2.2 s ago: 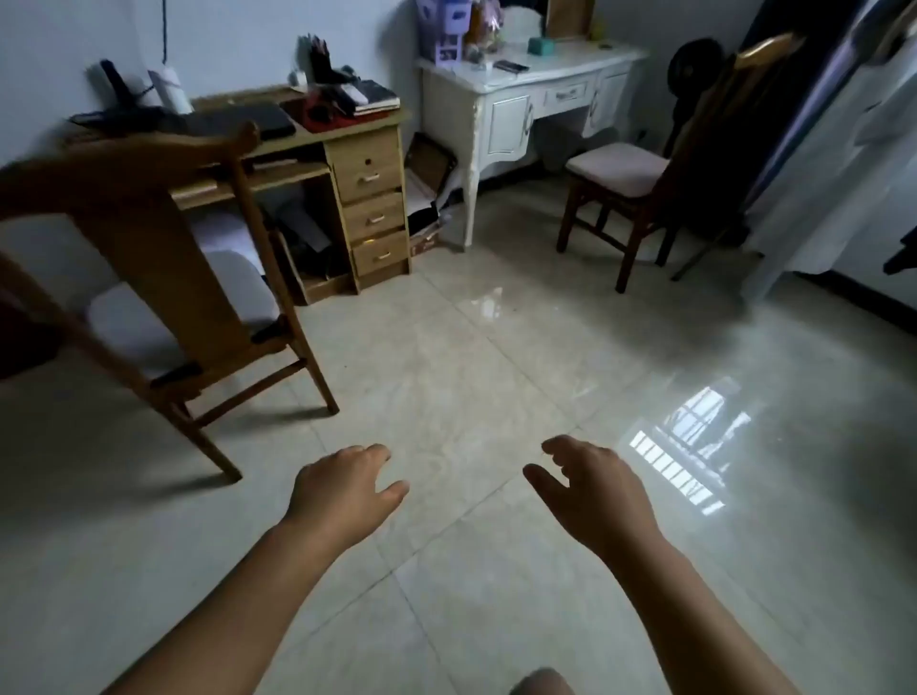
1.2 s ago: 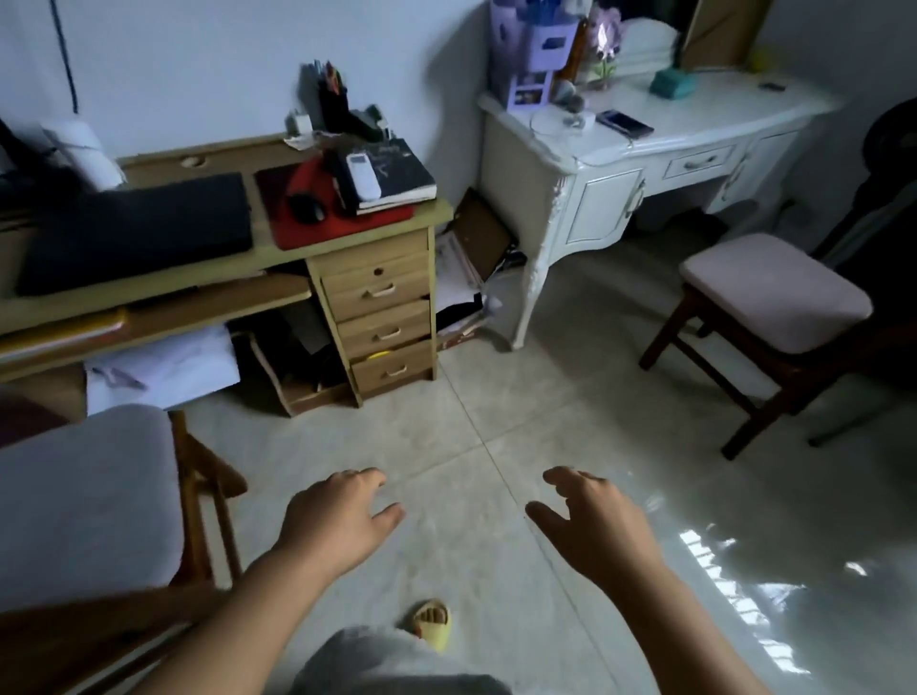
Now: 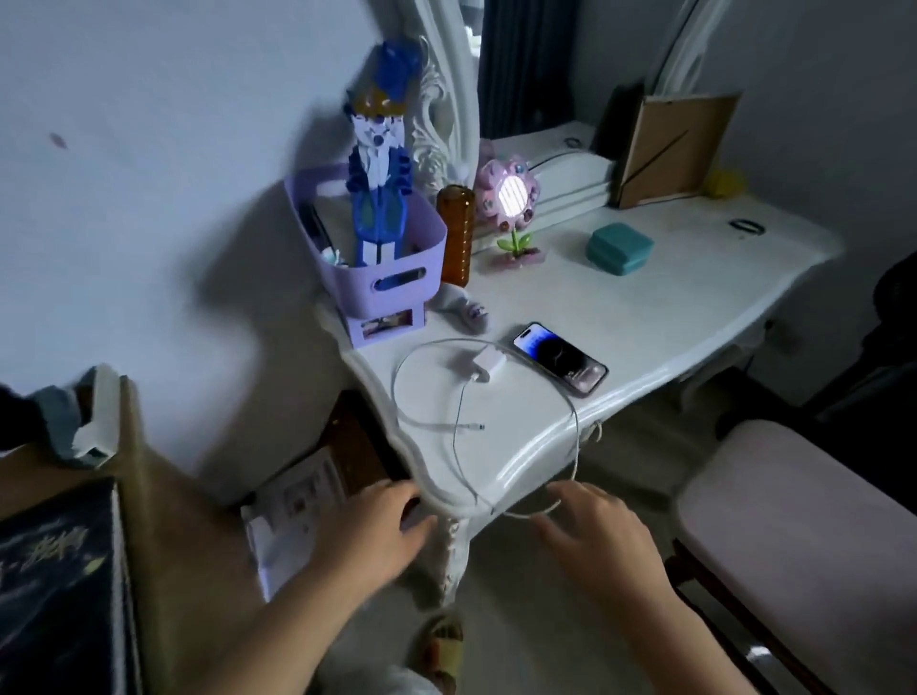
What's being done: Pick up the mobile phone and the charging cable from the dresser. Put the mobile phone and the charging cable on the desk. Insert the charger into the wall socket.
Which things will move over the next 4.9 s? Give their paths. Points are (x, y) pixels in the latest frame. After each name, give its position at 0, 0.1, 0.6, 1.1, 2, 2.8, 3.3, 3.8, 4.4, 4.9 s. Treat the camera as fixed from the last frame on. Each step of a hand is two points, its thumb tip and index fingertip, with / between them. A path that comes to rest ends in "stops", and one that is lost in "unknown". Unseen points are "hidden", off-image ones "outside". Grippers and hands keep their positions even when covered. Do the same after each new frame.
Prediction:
smartphone in a case: (560, 358) (560, 358) (560, 358) (545, 342) (427, 419) outside outside outside outside outside
white charger with cable: (486, 367) (486, 367) (486, 367) (485, 371) (347, 496) outside outside outside outside outside
left hand: (440, 510)/(426, 490) (456, 442)/(443, 424) (512, 370)/(498, 335) (491, 371)/(485, 359) (360, 496)/(338, 503) outside outside outside outside outside
right hand: (531, 506)/(540, 478) (538, 444)/(548, 422) (576, 366)/(581, 359) (557, 354)/(558, 337) (432, 456)/(418, 381) outside outside outside outside outside

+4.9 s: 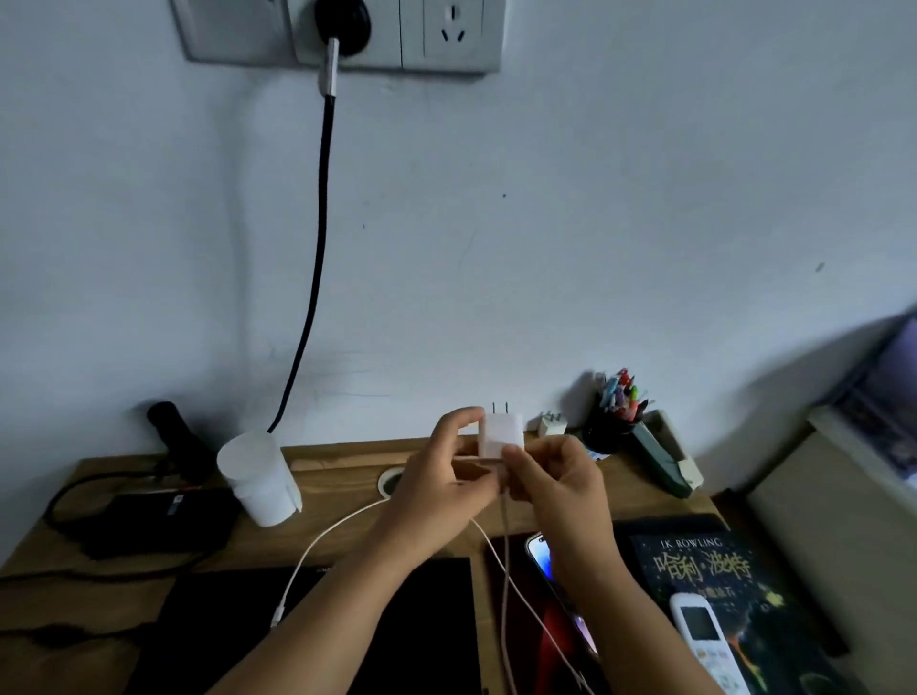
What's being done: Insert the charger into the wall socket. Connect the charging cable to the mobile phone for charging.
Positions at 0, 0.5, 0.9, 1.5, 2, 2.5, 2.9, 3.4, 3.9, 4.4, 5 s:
white charger with cable: (500, 436) (488, 266) (473, 136) outside outside outside outside outside outside (375, 282) (323, 424)
left hand: (506, 470)/(494, 415) (503, 289)/(469, 225) (490, 157)/(454, 101) (493, 13)/(455, 11) (484, 2)/outside outside outside outside/(446, 3) outside (444, 408)/(450, 417) (415, 488)/(433, 525)
right hand: (506, 448)/(516, 455) (558, 417)/(555, 425) (574, 372)/(574, 378) (557, 205)/(561, 218) (560, 183)/(562, 200) (451, 113)/(458, 187) (394, 183)/(410, 230) (447, 199)/(459, 237) (494, 184)/(498, 222) (481, 370)/(495, 386) (479, 508)/(476, 513)

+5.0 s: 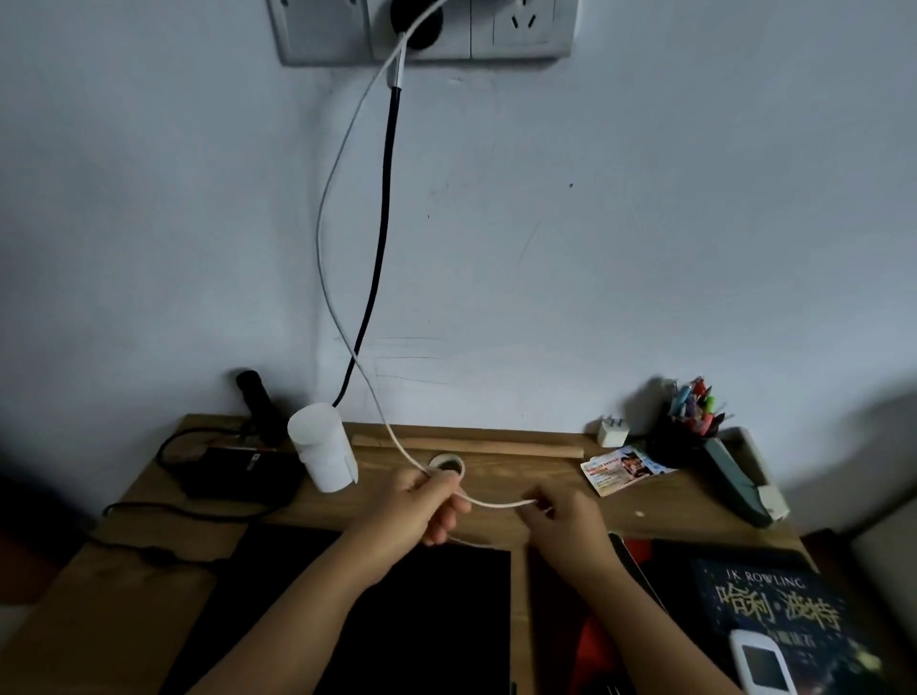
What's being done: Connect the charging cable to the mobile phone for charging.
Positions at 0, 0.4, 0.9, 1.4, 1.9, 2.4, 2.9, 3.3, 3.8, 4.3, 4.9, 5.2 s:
smartphone in a case: (635, 570) (635, 570) (635, 570) (635, 570) (625, 563) (632, 563) (636, 519) (628, 519) (631, 512) (643, 509) (639, 501) (622, 518)
white charger with cable: (375, 401) (385, 429) (433, 380) (482, 354) (487, 400) (506, 399) (540, 391) (524, 394) (524, 392) (511, 400) (502, 403) (502, 403)
left hand: (455, 472)/(468, 510) (394, 498)/(394, 540) (552, 438)/(556, 439) (571, 432)/(578, 456) (543, 555)/(551, 559) (549, 565)/(557, 579) (572, 562)/(562, 585) (576, 572)/(559, 600) (574, 565)/(554, 593) (581, 564)/(556, 604) (572, 516)/(561, 541) (558, 508)/(600, 514)
right hand: (520, 503)/(516, 507) (562, 469)/(581, 455) (525, 539)/(521, 503) (526, 641)/(504, 587) (607, 607)/(640, 564) (615, 565)/(615, 575) (630, 505)/(618, 509) (620, 502)/(607, 503) (622, 499)/(611, 496) (632, 497)/(626, 481) (626, 490)/(608, 476) (604, 511)/(580, 488)

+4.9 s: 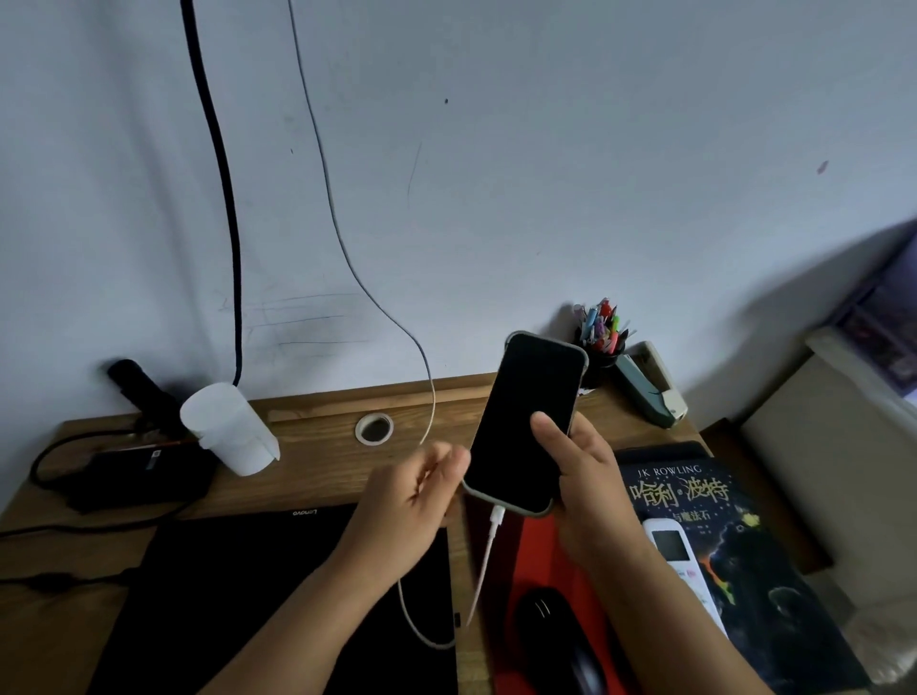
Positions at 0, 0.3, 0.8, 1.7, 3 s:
smartphone in a case: (524, 423) (499, 443) (499, 439) (501, 427) (512, 490)
left hand: (472, 451)/(473, 476) (465, 445)/(502, 443) (469, 457)/(479, 427) (454, 437)/(483, 430) (495, 517)/(499, 514)
right hand: (530, 415)/(514, 405) (508, 439)/(486, 422) (539, 418)/(504, 425) (537, 435)/(507, 400) (534, 511)/(521, 502)

